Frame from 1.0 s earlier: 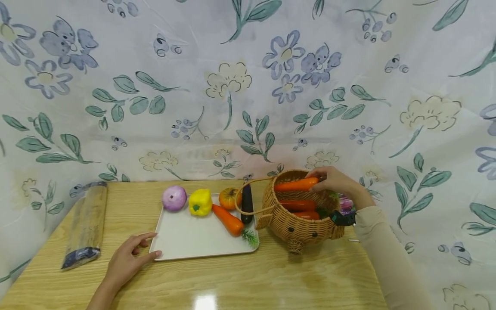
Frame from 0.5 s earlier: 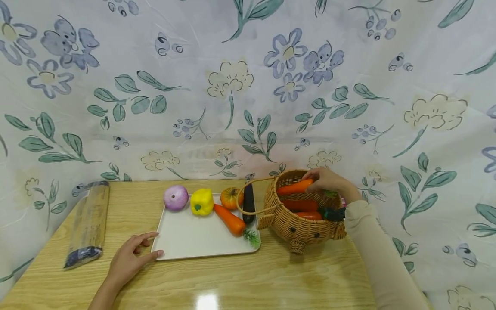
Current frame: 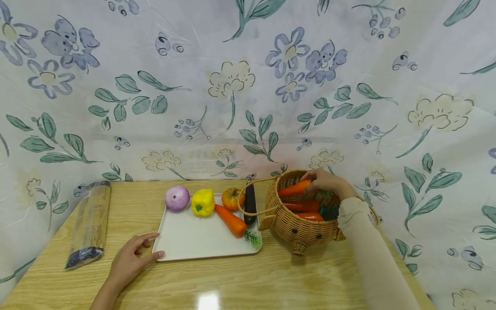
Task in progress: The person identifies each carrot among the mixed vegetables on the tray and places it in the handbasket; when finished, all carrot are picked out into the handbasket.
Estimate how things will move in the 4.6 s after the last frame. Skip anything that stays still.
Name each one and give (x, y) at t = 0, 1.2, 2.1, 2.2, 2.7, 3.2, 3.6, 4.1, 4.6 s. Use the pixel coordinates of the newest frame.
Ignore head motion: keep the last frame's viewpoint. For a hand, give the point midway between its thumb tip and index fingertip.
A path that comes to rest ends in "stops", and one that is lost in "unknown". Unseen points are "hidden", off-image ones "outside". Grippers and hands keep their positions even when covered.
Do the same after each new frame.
right hand: (297, 187) (296, 196) (273, 189) (264, 197) (229, 229) (216, 231) (219, 225) (220, 226) (223, 231)

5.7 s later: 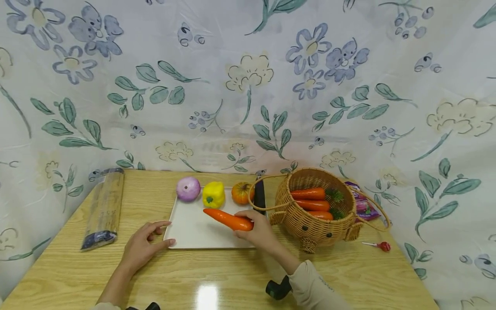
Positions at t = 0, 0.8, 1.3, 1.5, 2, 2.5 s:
orange carrot with green leaves: (233, 221) (231, 219) (245, 203) (256, 197) (288, 182) (313, 180)
right hand: (229, 225) (230, 221) (244, 205) (255, 198) (287, 184) (314, 181)

